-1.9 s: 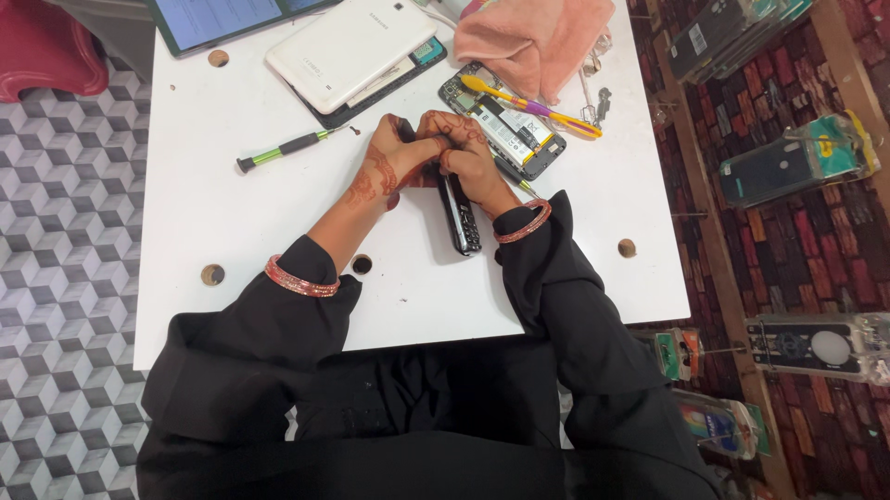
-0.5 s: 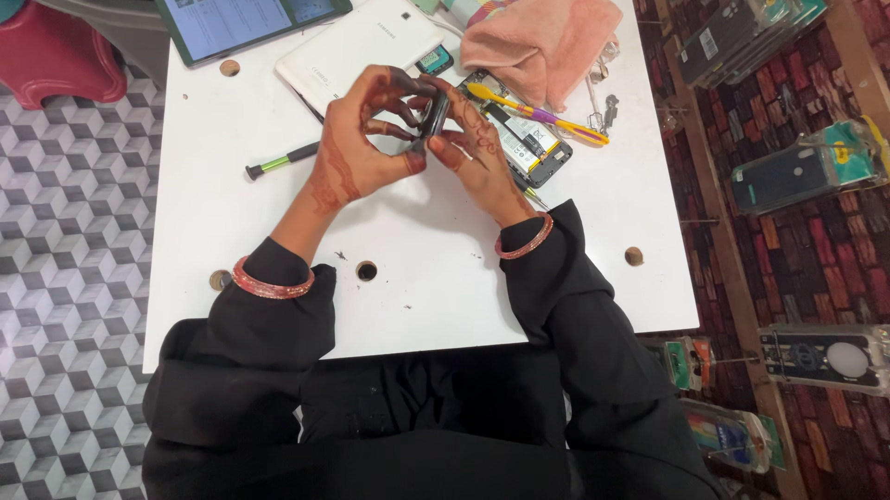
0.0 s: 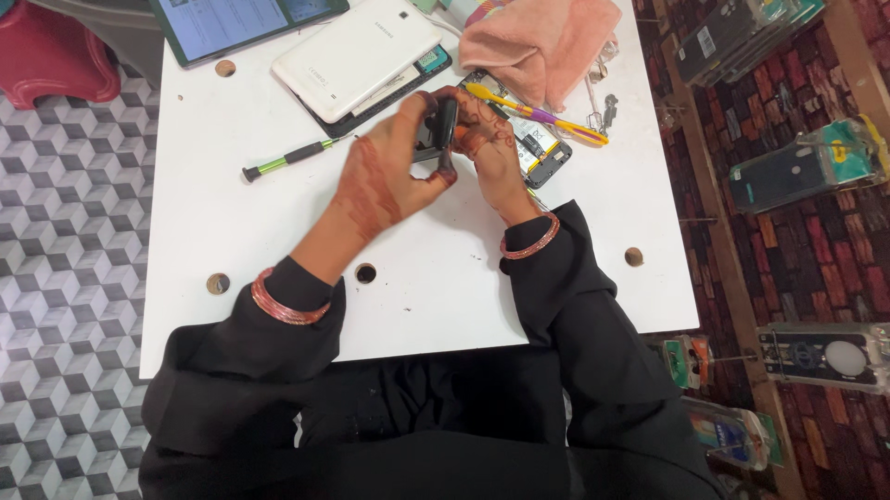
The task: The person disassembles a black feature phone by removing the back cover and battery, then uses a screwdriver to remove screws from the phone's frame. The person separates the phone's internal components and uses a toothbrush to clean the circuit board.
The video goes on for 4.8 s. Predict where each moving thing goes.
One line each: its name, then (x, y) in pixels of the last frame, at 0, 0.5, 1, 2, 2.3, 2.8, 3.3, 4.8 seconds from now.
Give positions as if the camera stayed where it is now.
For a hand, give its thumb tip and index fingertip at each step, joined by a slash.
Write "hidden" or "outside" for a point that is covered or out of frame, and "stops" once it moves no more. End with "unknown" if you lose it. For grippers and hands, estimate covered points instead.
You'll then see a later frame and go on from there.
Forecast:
black feature phone body with green circuit board: (437, 132) (425, 142) (443, 132) (436, 141) (432, 142) (430, 155) (427, 156) (422, 162)
left hand: (450, 171)/(428, 97) (461, 177)/(467, 140) (453, 163)/(426, 110) (451, 182)/(422, 97) (447, 183)/(415, 98) (440, 194)/(435, 111) (442, 200)/(437, 123) (427, 213)/(434, 140)
right hand: (465, 134)/(438, 96) (477, 145)/(443, 119) (468, 130)/(464, 90) (445, 163)/(461, 104) (435, 180)/(449, 102) (436, 192)/(442, 120) (425, 206)/(447, 130) (409, 210)/(427, 144)

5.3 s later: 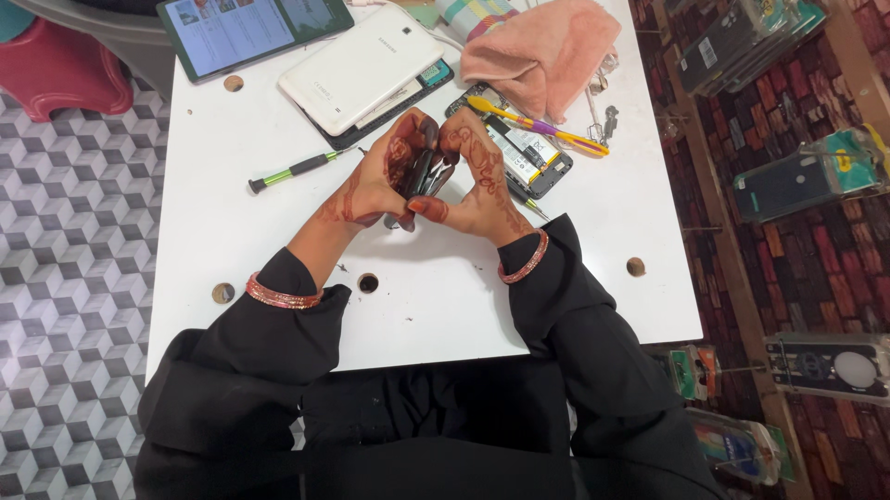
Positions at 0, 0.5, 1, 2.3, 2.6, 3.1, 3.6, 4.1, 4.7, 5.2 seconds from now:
black feature phone body with green circuit board: (421, 169) (416, 174) (415, 168) (418, 165) (415, 187) (423, 179) (442, 159) (441, 162) (420, 181) (419, 184)
black phone inner frame with red label: hidden hidden hidden hidden hidden (400, 168) (387, 140) (373, 128) (379, 137) (392, 153)
left hand: (406, 216)/(433, 144) (403, 164)/(415, 118) (408, 193)/(427, 134) (435, 188)/(427, 124) (433, 167)/(425, 126) (409, 138)/(404, 118) (386, 115)/(368, 75) (354, 92)/(372, 78) (359, 100)/(381, 90) (374, 113)/(401, 109)
right hand: (408, 209)/(441, 156) (424, 197)/(431, 173) (426, 174)/(437, 130) (453, 162)/(442, 116) (463, 159)/(447, 106) (442, 159)/(432, 113) (461, 144)/(454, 95) (458, 151)/(454, 99) (437, 158)/(430, 131) (427, 148)/(428, 121)

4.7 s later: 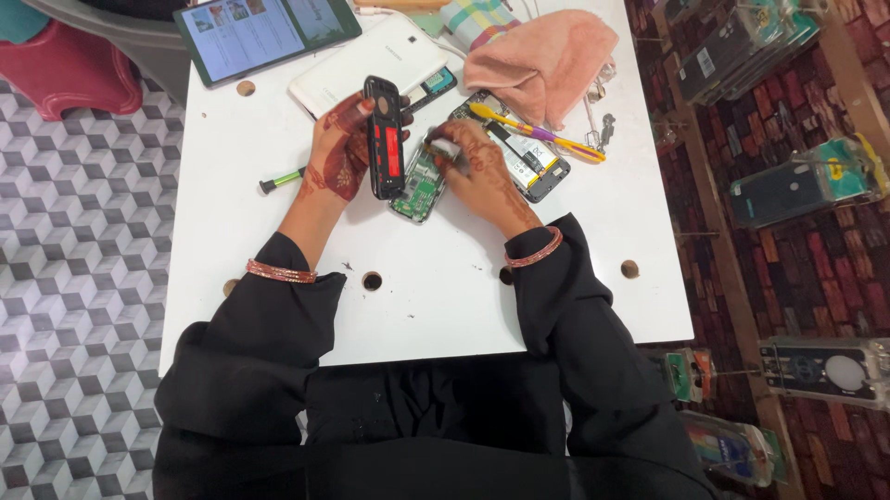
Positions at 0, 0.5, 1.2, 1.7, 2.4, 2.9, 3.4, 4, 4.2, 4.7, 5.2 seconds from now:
black phone inner frame with red label: (385, 139) (397, 155) (414, 179) (407, 174) (373, 144) (379, 149) (396, 170) (400, 170) (400, 174) (402, 183) (378, 155)
small black phone speaker: (445, 147) hidden hidden hidden hidden hidden hidden (467, 159) stops
left hand: (367, 103)/(388, 94) (381, 115)/(407, 113) (409, 150)/(423, 132) (400, 140)/(414, 124) (353, 103)/(388, 100) (363, 107)/(397, 105) (395, 127)/(420, 129) (398, 137)/(420, 125) (401, 138)/(426, 131) (406, 146)/(425, 141) (403, 135)/(406, 114)
right hand: (442, 161)/(435, 134) (432, 151)/(434, 124) (407, 201)/(426, 127) (422, 169)/(433, 141) (454, 145)/(451, 151) (460, 143)/(461, 138) (462, 130)/(465, 124) (471, 123)/(471, 120) (467, 127)/(465, 122) (465, 131)/(464, 124) (462, 134)/(459, 126)

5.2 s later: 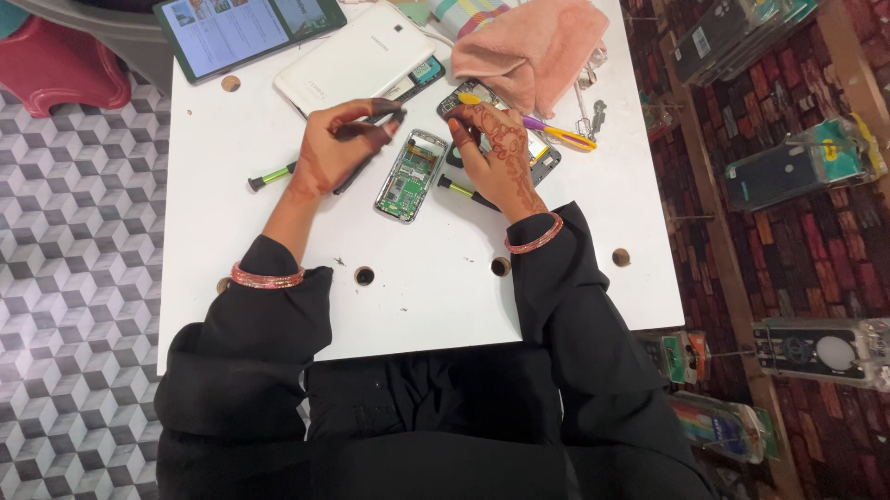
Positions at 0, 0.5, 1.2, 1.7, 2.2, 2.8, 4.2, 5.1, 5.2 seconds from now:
black phone inner frame with red label: (369, 150) (350, 144) (377, 170) (387, 177) (377, 155) (378, 158) (421, 128) stops
left hand: (392, 129)/(396, 107) (371, 113)/(372, 102) (382, 131)/(389, 135) (402, 131)/(390, 150) (370, 100)/(397, 105) (364, 106)/(389, 107) (392, 159)/(399, 121) (395, 154)/(400, 112) (392, 150)/(395, 108)
right hand: (452, 127)/(449, 119) (450, 130)/(447, 126) (418, 153)/(432, 120) (421, 155)/(426, 131) (428, 145)/(424, 129) (378, 210)/(391, 139) (411, 161)/(462, 109) (409, 168)/(446, 111) (409, 167)/(449, 114)

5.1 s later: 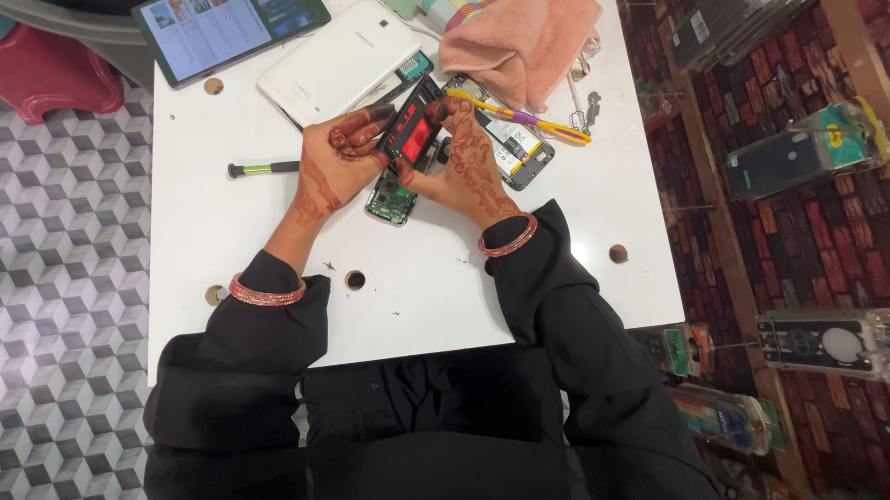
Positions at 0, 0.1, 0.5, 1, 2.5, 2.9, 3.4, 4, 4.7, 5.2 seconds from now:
black phone inner frame with red label: (413, 126) (415, 127) (421, 121) (438, 100) (479, 88) stops
black phone back cover: (391, 111) (392, 112) (394, 124) (379, 133) (328, 170) (286, 190) (281, 210) (287, 232) stops
left hand: (386, 155)/(389, 112) (382, 151)/(383, 108) (373, 137)/(372, 108) (360, 135)/(360, 111) (340, 121)/(331, 118) (311, 135)/(299, 128) (325, 169)/(301, 148) (334, 175)/(312, 149) (367, 190)/(360, 169) (381, 201)/(393, 192)
right hand: (399, 169)/(434, 110) (399, 167)/(438, 112) (415, 138)/(460, 96) (453, 117)/(473, 78) (514, 102)/(490, 80) (557, 80)/(483, 64) (559, 77)/(488, 60) stops

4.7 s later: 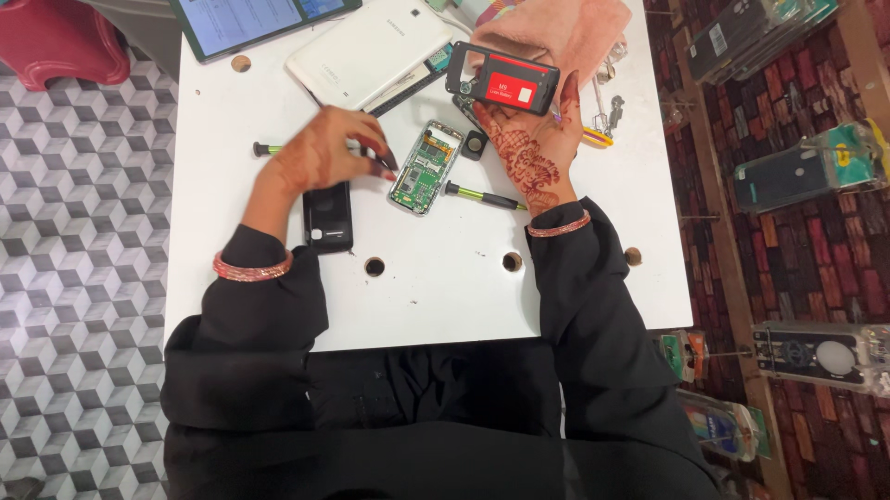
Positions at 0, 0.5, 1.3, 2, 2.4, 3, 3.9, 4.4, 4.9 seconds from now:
black phone back cover: (328, 211) (328, 211) (328, 211) (328, 211) (328, 211) (344, 203) (330, 182) stops
yellow and purple toothbrush: (590, 132) (590, 132) (590, 132) (590, 132) (590, 132) (590, 132) (609, 106) (663, 50) (522, 200)
left hand: (386, 177)/(380, 156) (398, 189)/(410, 181) (392, 179)/(411, 175) (397, 190)/(412, 186) (380, 177)/(391, 164) (348, 194)/(296, 187) (363, 147)/(337, 124) (426, 204)/(422, 163) (421, 196)/(413, 153)
right hand: (580, 76)/(517, 60) (581, 76)/(518, 60) (581, 76)/(522, 60) (574, 79)/(518, 63) (504, 88)/(518, 66) (508, 112)/(532, 92) (594, 121)/(596, 108) (633, 100)/(638, 84) (491, 201)/(493, 175)

